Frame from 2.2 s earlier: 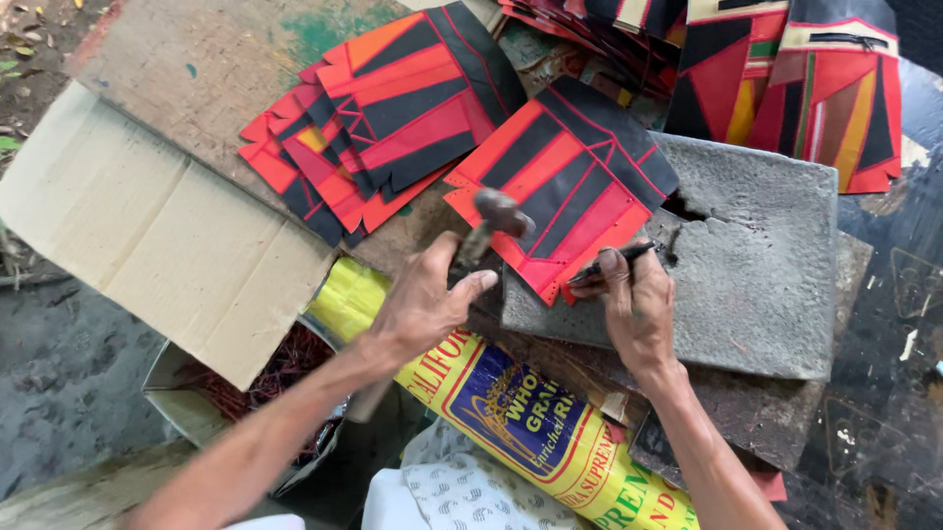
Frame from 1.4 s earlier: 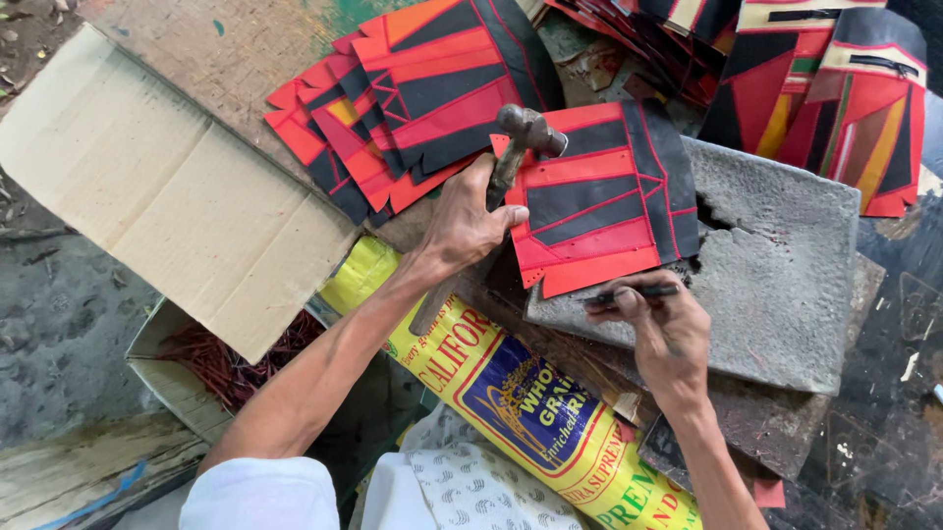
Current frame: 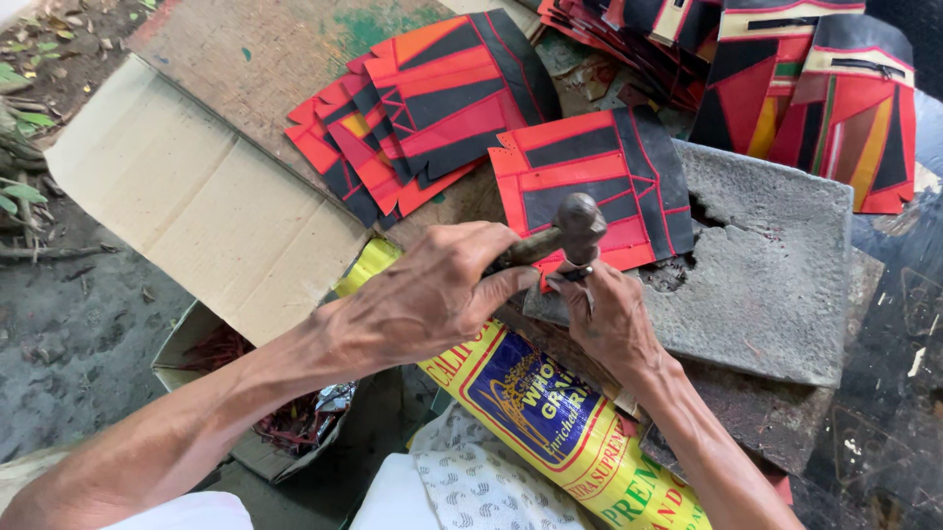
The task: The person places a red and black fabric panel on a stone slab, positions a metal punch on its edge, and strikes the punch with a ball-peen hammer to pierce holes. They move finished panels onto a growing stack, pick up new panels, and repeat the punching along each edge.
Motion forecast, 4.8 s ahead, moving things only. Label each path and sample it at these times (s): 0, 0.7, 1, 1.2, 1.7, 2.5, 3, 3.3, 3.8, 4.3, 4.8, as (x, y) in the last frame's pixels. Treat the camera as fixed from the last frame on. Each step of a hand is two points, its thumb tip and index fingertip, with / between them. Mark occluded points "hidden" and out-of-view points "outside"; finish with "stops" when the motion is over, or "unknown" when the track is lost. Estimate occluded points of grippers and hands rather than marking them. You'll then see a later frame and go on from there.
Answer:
ball-peen hammer: (508, 255) (565, 239) (502, 252) (497, 250) (535, 235) (503, 243) (532, 232) (579, 226) (515, 236) (597, 164) (411, 255)
thin metal punch: (572, 275) (579, 265) (582, 260) (584, 260) (570, 266) (587, 255) (577, 259) (583, 257) (593, 252) (576, 257) (608, 251)
left hand: (532, 281)/(517, 258) (584, 279)/(566, 234) (512, 275)/(488, 256) (512, 274)/(481, 258) (560, 262)/(541, 228) (514, 269)/(484, 252) (551, 263)/(525, 234) (588, 254)/(559, 227) (525, 260)/(494, 246) (589, 221)/(576, 187) (451, 260)/(442, 235)
right hand: (563, 280)/(562, 266) (556, 281)/(558, 271) (571, 265)/(578, 256) (576, 262)/(578, 263) (560, 272)/(561, 261) (580, 256)/(581, 255) (566, 262)/(570, 257) (560, 263)/(564, 256) (582, 251)/(584, 255) (564, 257)/(564, 249) (599, 238)/(593, 258)

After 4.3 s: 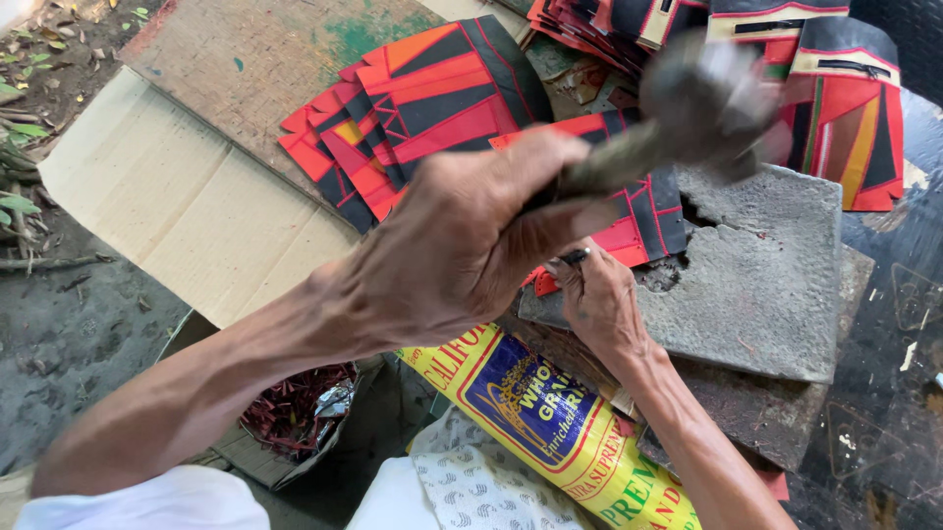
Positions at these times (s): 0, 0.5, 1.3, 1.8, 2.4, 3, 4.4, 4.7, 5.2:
ball-peen hammer: (582, 174) (405, 261) (395, 229) stops
thin metal punch: (570, 259) (602, 253) (688, 380) (742, 404) hidden hidden (663, 377) (670, 360) (622, 283)
red and black striped panel: (626, 206) (626, 206) (656, 168) (775, 246) outside (916, 294) stops
red, black and orange zigzag panel: (452, 88) (452, 88) (452, 88) (452, 88) (452, 88) (452, 88) (588, 197) (588, 199) (575, 188)
left hand: (577, 228)/(564, 194) (445, 265)/(437, 240) (505, 211)/(517, 167) (624, 328)/(624, 280) (538, 327)/(551, 298) (384, 133)/(373, 97) (545, 253)/(503, 194) (538, 258)/(531, 215) (540, 263)/(526, 207)
right hand: (558, 260)/(558, 252) (593, 240)/(587, 260) (677, 377)/(668, 369) (744, 408)/(717, 361) (941, 391)/outside (894, 336)/(896, 328) (657, 371)/(641, 375) (645, 365)/(669, 352) (609, 282)/(604, 281)

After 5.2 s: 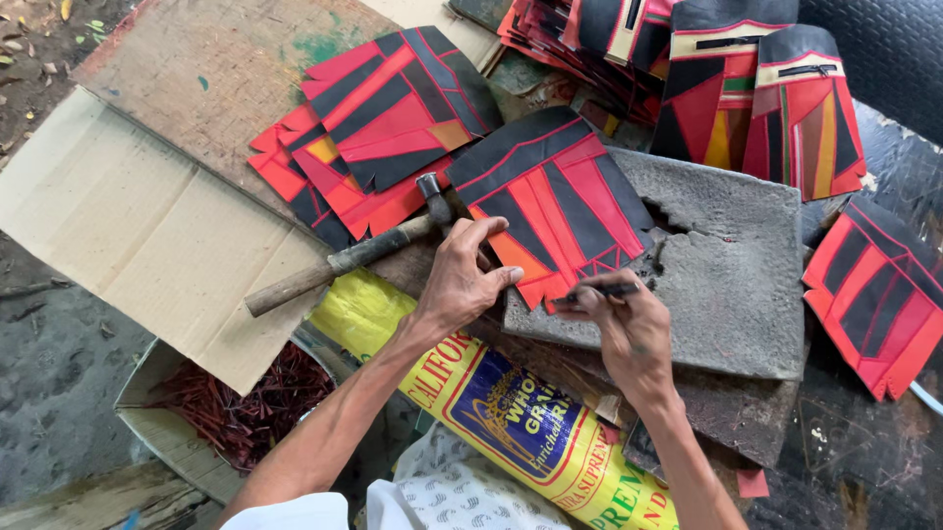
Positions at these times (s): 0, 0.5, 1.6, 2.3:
ball-peen hammer: (376, 247) (367, 251) (525, 286) (524, 254)
thin metal punch: (601, 291) (573, 283) stops
left hand: (520, 274)/(504, 220) (415, 246)/(396, 230) (566, 274)/(553, 257) (531, 279)/(511, 260)
right hand: (588, 291)/(584, 290) (562, 287)/(561, 287) (556, 294)/(559, 289) (559, 280)/(562, 273)

